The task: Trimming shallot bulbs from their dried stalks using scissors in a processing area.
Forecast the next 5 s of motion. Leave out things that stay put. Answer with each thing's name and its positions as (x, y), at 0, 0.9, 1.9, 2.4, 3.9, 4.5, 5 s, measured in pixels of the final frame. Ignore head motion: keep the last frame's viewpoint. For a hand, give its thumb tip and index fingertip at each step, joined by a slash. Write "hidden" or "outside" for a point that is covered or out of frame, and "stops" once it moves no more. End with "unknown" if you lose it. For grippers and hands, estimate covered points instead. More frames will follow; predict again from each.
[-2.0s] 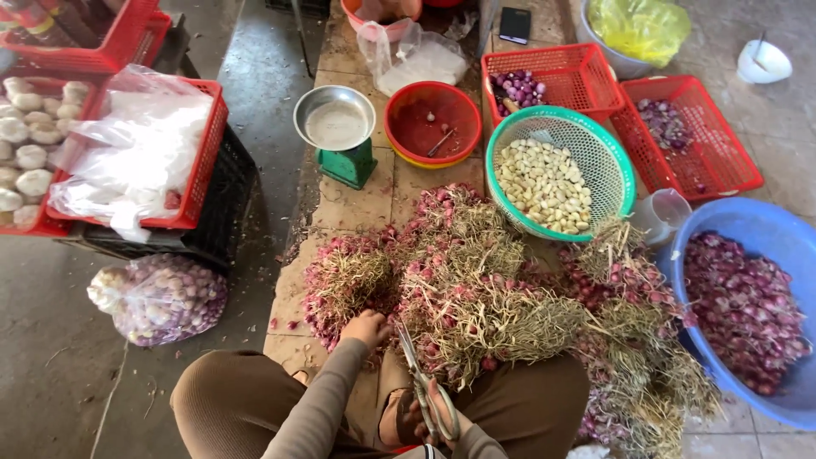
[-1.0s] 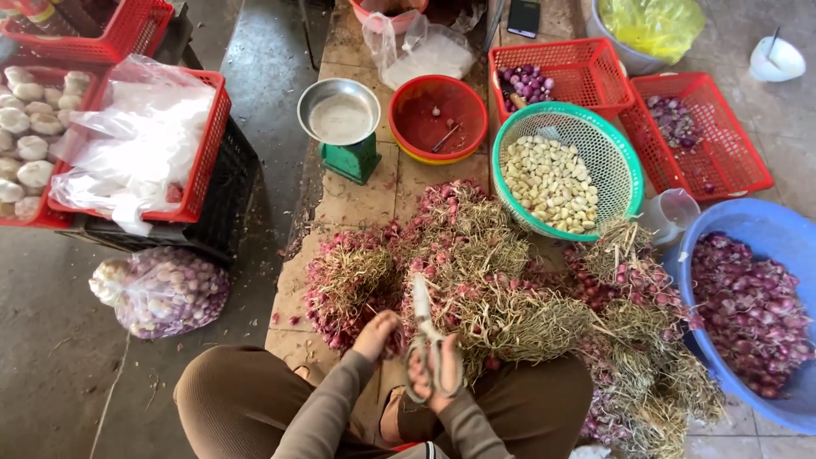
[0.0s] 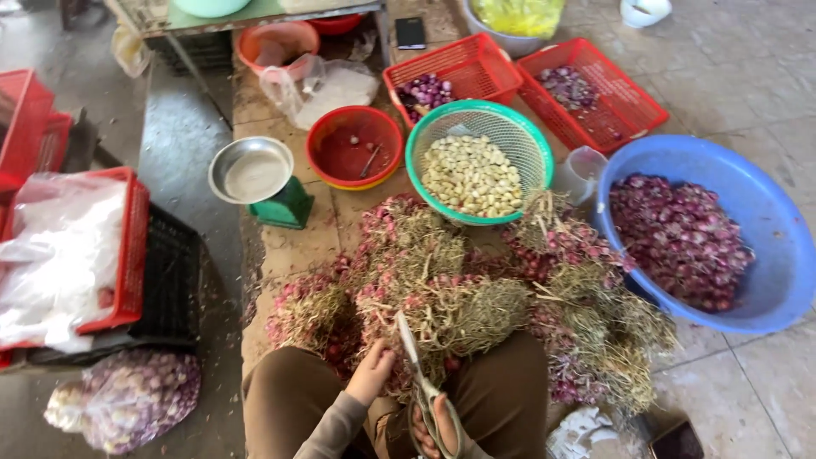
large metal scissors: (423, 385) (495, 396) (452, 404) (442, 397) (516, 379) (455, 391) (441, 378)
left hand: (394, 352)/(397, 348) (464, 245)/(471, 239) (422, 344)/(416, 340) (372, 325)/(379, 337) (480, 343)/(476, 324) (424, 321)/(422, 311) (417, 338)/(410, 331)
right hand: (440, 390)/(416, 417) (526, 416)/(474, 425) (475, 404)/(453, 424) (463, 398)/(432, 435) (555, 422)/(490, 412) (476, 402)/(438, 416) (453, 379)/(426, 382)

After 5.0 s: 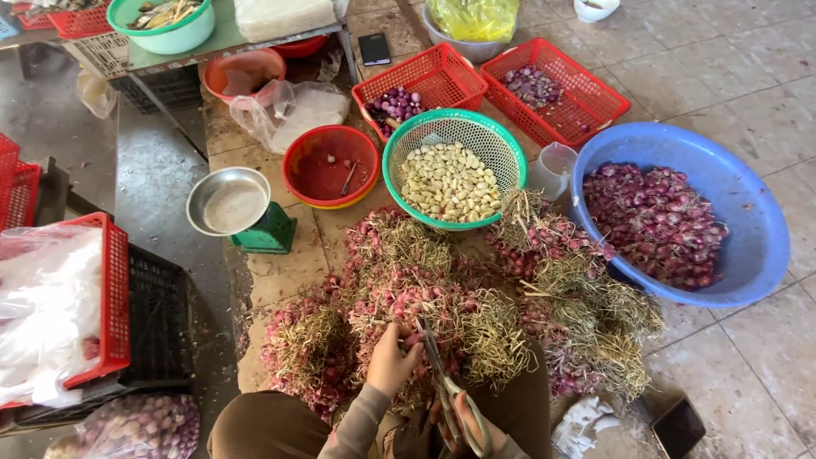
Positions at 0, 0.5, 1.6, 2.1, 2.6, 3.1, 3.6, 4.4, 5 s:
large metal scissors: (446, 385) (449, 378) (453, 384) (454, 406) (456, 370) (469, 395) (469, 411) (458, 396) (435, 393)
left hand: (419, 347)/(411, 341) (388, 342)/(385, 336) (387, 336)/(396, 349) (409, 340)/(399, 318) (383, 357)/(396, 354) (309, 395)/(323, 394) (421, 354)/(416, 336) (390, 337)/(400, 337) (418, 373)/(419, 369)
right hand: (458, 386)/(432, 391) (470, 390)/(438, 415) (475, 393)/(443, 421) (480, 411)/(453, 427) (482, 378)/(442, 400) (498, 405)/(460, 434) (484, 417)/(463, 444) (477, 403)/(446, 433) (448, 395)/(431, 425)

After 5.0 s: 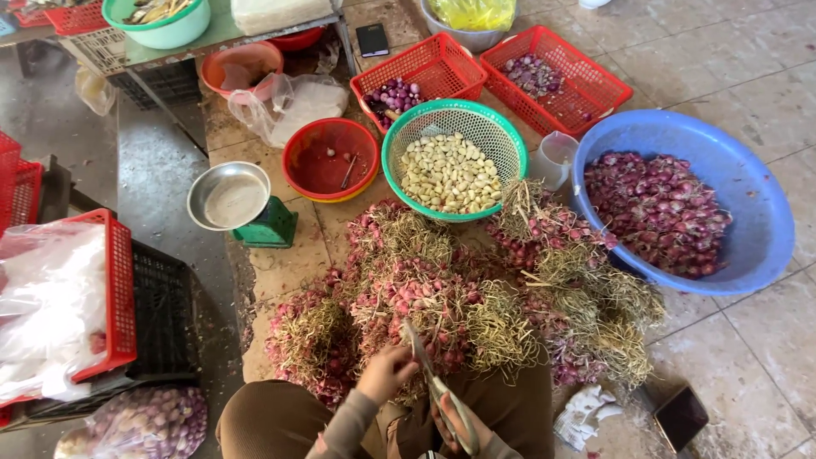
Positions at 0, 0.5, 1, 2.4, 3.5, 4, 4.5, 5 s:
large metal scissors: (435, 385) (470, 390) (483, 393) (448, 380) (459, 396) (455, 396) (446, 375) (449, 392)
left hand: (417, 365)/(418, 361) (424, 302)/(424, 307) (543, 243)/(548, 219) (409, 362)/(407, 356) (393, 324)/(396, 316) (418, 335)/(417, 319) (388, 335)/(400, 341) (407, 319)/(405, 299)
right hand: (448, 387)/(431, 416) (485, 396)/(457, 419) (509, 413)/(466, 427) (469, 393)/(438, 414) (478, 399)/(450, 427) (481, 394)/(451, 418) (467, 381)/(435, 409) (468, 393)/(440, 423)

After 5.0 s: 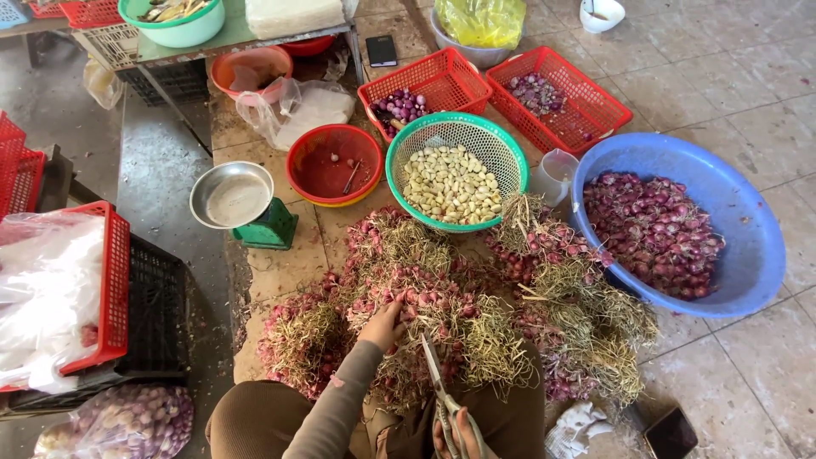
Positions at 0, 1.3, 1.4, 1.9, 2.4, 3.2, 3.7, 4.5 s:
large metal scissors: (444, 400) (434, 397) (429, 398) (419, 395) (449, 393) (443, 377) (430, 381) (454, 385)
left hand: (405, 325)/(404, 305) (383, 324)/(382, 324) (376, 322)/(378, 325) (391, 361)/(388, 360) (412, 324)/(415, 306) (392, 309)/(396, 301) (399, 321)/(398, 316) (420, 311)/(432, 302)
right hand: (463, 402)/(433, 432) (451, 404)/(425, 429) (444, 400)/(423, 429) (430, 399)/(418, 429) (465, 400)/(437, 426) (461, 386)/(427, 409) (439, 382)/(414, 411) (471, 385)/(441, 413)

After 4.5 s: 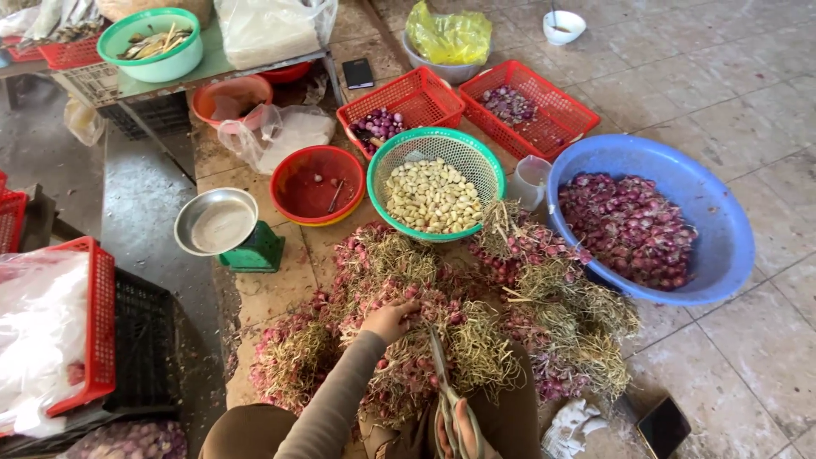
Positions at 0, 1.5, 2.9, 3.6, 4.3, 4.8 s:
large metal scissors: (446, 391) (430, 394) (436, 397) (439, 399) (445, 398) (430, 397)
left hand: (408, 320)/(419, 310) (400, 343)/(398, 329) (324, 302)/(338, 309) (432, 227)/(435, 225) (351, 323)/(350, 322) (368, 311)/(369, 305)
right hand: (463, 389)/(435, 420) (439, 393)/(422, 427) (446, 401)/(428, 428) (456, 406)/(429, 427) (463, 401)/(434, 423) unknown

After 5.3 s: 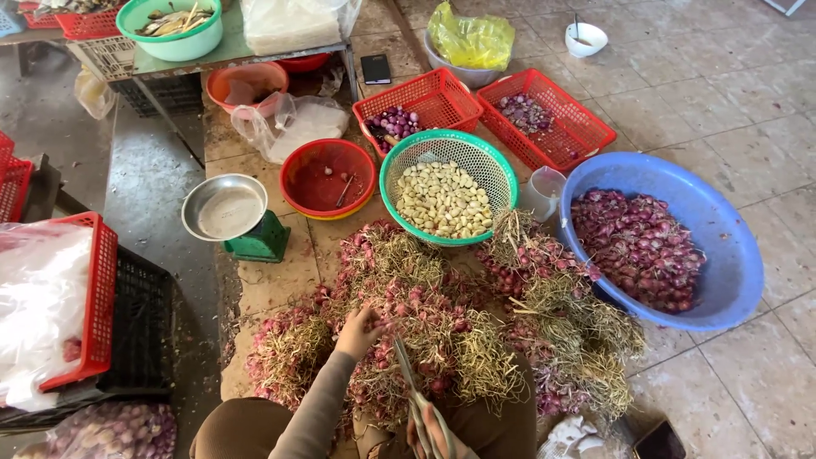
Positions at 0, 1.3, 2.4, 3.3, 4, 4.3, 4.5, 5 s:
large metal scissors: (418, 399) (423, 391) (430, 387) (432, 369) (450, 418) (443, 426) (433, 427) (410, 419)
left hand: (386, 330)/(380, 322) (402, 341)/(400, 334) (415, 326)/(421, 306) (405, 335)/(406, 336) (283, 373)/(288, 365) (379, 363)/(383, 346) (380, 364)/(380, 347) (376, 378)/(374, 373)
right hand: (425, 396)/(402, 423) (435, 386)/(404, 419) (447, 384)/(410, 413) (447, 369)/(419, 392) (470, 426)/(436, 452) (457, 435)/outside (448, 427)/outside (413, 416)/(406, 448)

